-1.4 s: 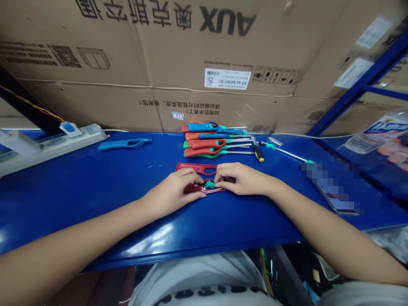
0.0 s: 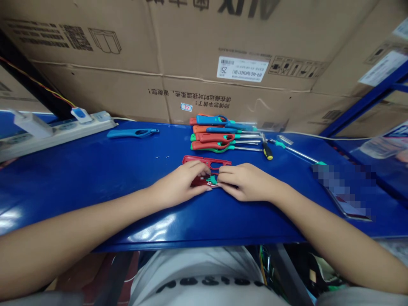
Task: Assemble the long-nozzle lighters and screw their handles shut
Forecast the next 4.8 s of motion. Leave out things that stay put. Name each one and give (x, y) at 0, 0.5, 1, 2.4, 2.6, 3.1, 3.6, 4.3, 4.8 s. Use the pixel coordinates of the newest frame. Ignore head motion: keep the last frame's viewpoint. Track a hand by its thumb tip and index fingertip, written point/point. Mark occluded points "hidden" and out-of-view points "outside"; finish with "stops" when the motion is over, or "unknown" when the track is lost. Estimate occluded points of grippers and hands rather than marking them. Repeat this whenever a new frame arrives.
red long-nozzle lighter body: (216, 184) (221, 182) (221, 181) (223, 182) (223, 181) (224, 183) (219, 180) stops
small translucent lighter valve: (285, 139) (284, 138) (283, 138) (283, 139) (282, 140) (282, 122) (207, 168) stops
left hand: (211, 188)/(211, 178) (211, 193)/(218, 179) (205, 186)/(216, 180) (202, 187)/(214, 178) (202, 187)/(214, 180) (205, 188)/(218, 171) (220, 182)/(219, 174) (211, 160)/(196, 175) (211, 164)/(202, 175)
right hand: (220, 186)/(222, 188) (273, 128)/(266, 127) (282, 141)/(279, 135) (283, 145)/(278, 140) (282, 146)/(278, 141) (277, 125)/(275, 123) (206, 176)/(208, 167) (215, 188)/(211, 184) (214, 172)/(219, 172)

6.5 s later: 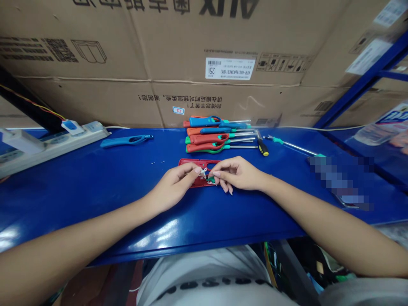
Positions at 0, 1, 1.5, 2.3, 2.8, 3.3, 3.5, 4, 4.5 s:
small translucent lighter valve: (203, 172) (206, 175) (208, 175) (208, 177) (208, 177) (208, 179) (208, 177) stops
left hand: (203, 169)/(200, 181) (206, 173)/(204, 183) (206, 173)/(204, 183) (208, 175)/(206, 183) (208, 175)/(207, 184) (209, 176)/(207, 185) (208, 175)/(205, 185) stops

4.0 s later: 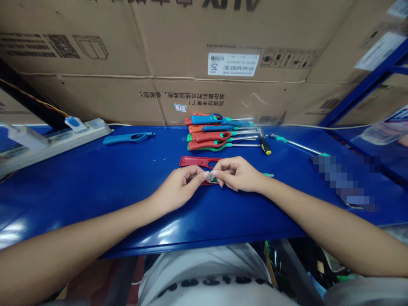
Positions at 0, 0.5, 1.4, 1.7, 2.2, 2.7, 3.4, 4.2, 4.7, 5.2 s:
small translucent lighter valve: (209, 176) (208, 174) (208, 174) (204, 179) (200, 181) (201, 180) (200, 180) (201, 180) (203, 182) hidden
left hand: (209, 173)/(207, 183) (210, 171)/(206, 184) (209, 173)/(203, 187) (203, 179)/(204, 181) (200, 187)/(200, 182) (198, 186)/(198, 182) (196, 184)/(197, 184) (195, 181)/(199, 181) (199, 184)/(208, 183) (199, 185)/(209, 184)
right hand: (209, 176)/(214, 180) (209, 174)/(212, 179) (211, 172)/(212, 178) (213, 166)/(212, 172) (212, 168)/(212, 173) (213, 169)/(211, 174) (215, 186)/(203, 186) (216, 183)/(212, 181) (216, 183)/(214, 181) (218, 184)/(216, 183)

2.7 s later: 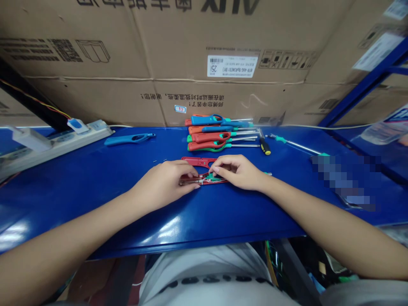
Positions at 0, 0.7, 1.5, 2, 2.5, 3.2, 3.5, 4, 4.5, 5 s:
red handle cover: (203, 162) (203, 162) (203, 162) (203, 162) (203, 162) (203, 162) (203, 162) (202, 163) (204, 165) (208, 173)
left hand: (198, 186)/(198, 182) (196, 184)/(197, 184) (195, 181)/(199, 181) (199, 185)/(208, 183) (199, 185)/(209, 184) (199, 185)/(210, 184) (199, 184)/(209, 183) (199, 185)/(210, 183) (198, 171)/(205, 157) (199, 181)/(202, 175)
right hand: (213, 169)/(211, 174) (214, 186)/(203, 186) (216, 183)/(212, 181) (216, 183)/(214, 181) (218, 184)/(216, 183) (223, 179)/(219, 181) (223, 181)/(219, 183) (222, 168)/(215, 167) (221, 156)/(222, 156) (219, 179)/(213, 165)

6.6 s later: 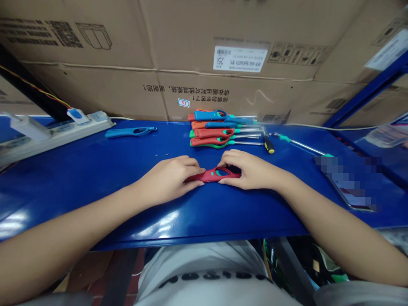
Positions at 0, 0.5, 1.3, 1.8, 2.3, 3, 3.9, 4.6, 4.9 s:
red long-nozzle lighter body: (221, 176) (219, 171) (223, 156) (219, 166) (216, 165) (214, 171) (204, 156) (208, 168) (209, 170)
red handle cover: (211, 175) (209, 170) (211, 155) (207, 166) (205, 165) (203, 172) (193, 157) (197, 169) (198, 170)
green plastic trigger: (218, 173) hidden hidden hidden hidden hidden hidden hidden (205, 169)
left hand: (202, 182)/(205, 175) (205, 175)/(203, 171) (201, 162)/(198, 163) (203, 176)/(205, 170) (203, 175)/(209, 167) (204, 178)/(210, 174) (194, 163)/(191, 164) (201, 173)/(203, 171) (200, 174)/(201, 169)
right hand: (221, 182)/(219, 172) (219, 175)/(223, 175) (229, 159)/(233, 159) (225, 166)/(218, 165) (221, 169)/(213, 167) (217, 173)/(214, 172) (245, 151)/(244, 147) (224, 166)/(228, 168) (223, 170)/(226, 171)

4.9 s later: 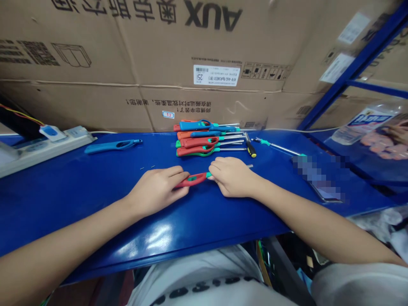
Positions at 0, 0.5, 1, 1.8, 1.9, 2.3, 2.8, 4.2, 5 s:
red long-nozzle lighter body: (196, 179) (199, 180) (198, 181) (213, 195) (213, 195) (218, 193) (223, 191) stops
red handle cover: (186, 180) (188, 180) (185, 184) (201, 199) (201, 200) (205, 196) (209, 194) stops
green plastic trigger: (193, 178) (195, 179) (193, 182) (208, 189) (210, 190) (218, 193) stops
black and yellow screwdriver: (250, 148) (250, 148) (248, 146) (176, 172) (173, 175) (181, 165) (225, 145) (222, 147) (221, 148)
tiny silver screw: (152, 167) (152, 167) (152, 167) (152, 167) (151, 168) (161, 169) (191, 168) stops
left hand: (187, 184)/(189, 179) (191, 187)/(194, 171) (172, 192)/(176, 185) (198, 211)/(196, 201) (199, 213)/(196, 203) (199, 209)/(198, 199) (197, 180)/(193, 166) (192, 169)/(195, 176) (190, 166)/(193, 169)
right hand: (210, 178)/(214, 178) (210, 179)/(221, 176) (251, 155)/(251, 147) (196, 177)/(182, 167) (195, 179)/(180, 172) (198, 167)/(193, 158) (239, 128)/(237, 139) (238, 131)/(234, 140) (237, 132)/(234, 140)

